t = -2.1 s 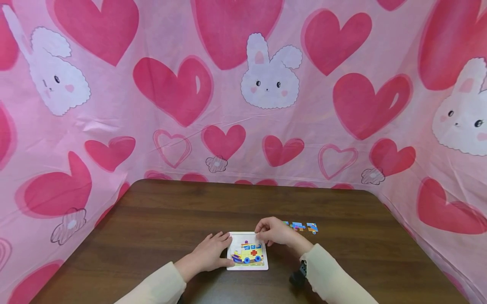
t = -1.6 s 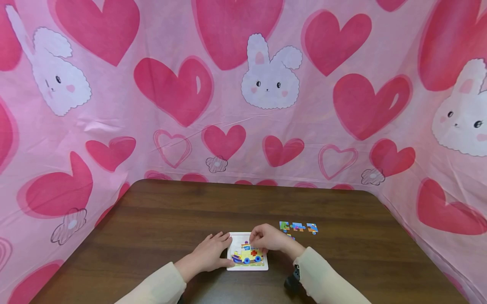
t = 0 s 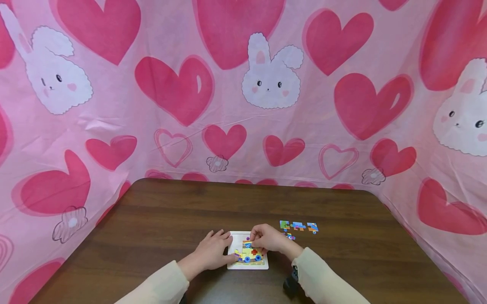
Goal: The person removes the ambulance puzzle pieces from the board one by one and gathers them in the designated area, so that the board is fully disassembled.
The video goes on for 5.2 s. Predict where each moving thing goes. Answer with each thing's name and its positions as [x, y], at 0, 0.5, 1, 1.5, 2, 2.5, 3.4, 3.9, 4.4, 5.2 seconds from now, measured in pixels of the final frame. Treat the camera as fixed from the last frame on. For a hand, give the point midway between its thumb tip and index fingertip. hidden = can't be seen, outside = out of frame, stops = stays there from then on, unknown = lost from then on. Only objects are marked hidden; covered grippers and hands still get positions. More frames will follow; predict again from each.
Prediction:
puzzle piece with siren and window: [247, 247] [248, 247] [250, 245] [273, 232] [294, 230] [302, 238] stops
right hand: [250, 247] [250, 246] [253, 244] [278, 232] [299, 229] [307, 236] [305, 237] [303, 232] [284, 229] [259, 247]

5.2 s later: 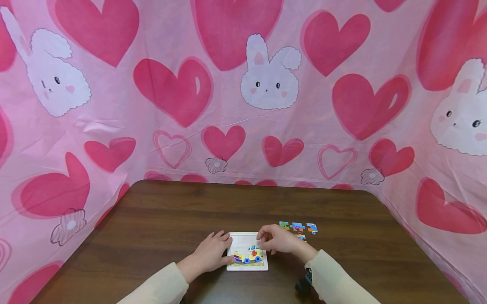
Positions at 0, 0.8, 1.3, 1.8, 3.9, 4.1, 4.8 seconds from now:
puzzle piece with red cross: [256, 250] [256, 249] [256, 248] [257, 249] [303, 230] [310, 233] [315, 240]
right hand: [258, 247] [254, 256] [255, 251] [258, 249] [306, 228] [314, 232] [320, 239]

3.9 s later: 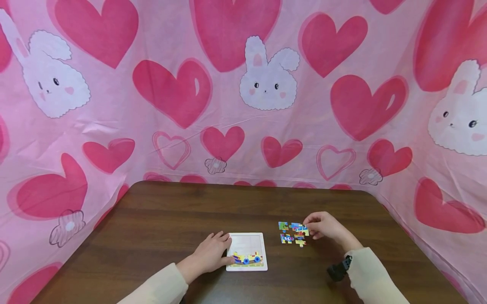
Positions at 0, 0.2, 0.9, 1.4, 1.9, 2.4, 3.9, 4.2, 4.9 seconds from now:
puzzle piece with red cross: [302, 231] [309, 233] [314, 240] stops
right hand: [305, 228] [313, 232] [319, 239] [319, 239] [317, 234] [294, 225] [241, 263] [241, 264] [240, 259]

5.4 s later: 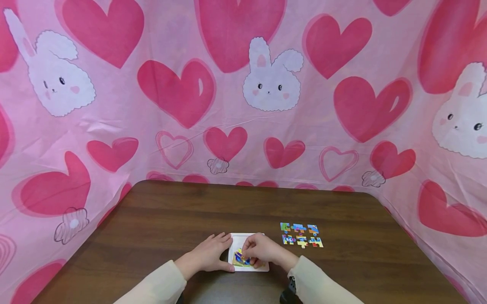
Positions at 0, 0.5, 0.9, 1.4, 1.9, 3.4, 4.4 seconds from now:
puzzle piece with ambulance nose: [240, 258] [247, 250] [265, 243] [287, 246] [292, 253] stops
right hand: [242, 259] [250, 251] [269, 244] [291, 248] [297, 254] [271, 239] [250, 261]

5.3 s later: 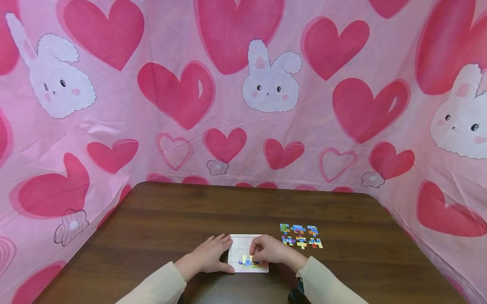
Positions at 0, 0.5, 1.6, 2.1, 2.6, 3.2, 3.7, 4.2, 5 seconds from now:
puzzle piece with front wheel: [247, 262] [248, 262] [273, 246] [296, 246] [306, 255] stops
right hand: [251, 262] [250, 261] [277, 244] [301, 243] [310, 253] [309, 255] [309, 254] [294, 240] [263, 255]

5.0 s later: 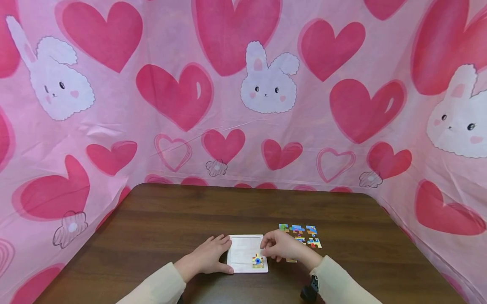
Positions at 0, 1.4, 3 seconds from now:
puzzle piece with rear wheel: [258, 262] [258, 262] [309, 247]
right hand: [262, 255] [261, 262] [314, 247]

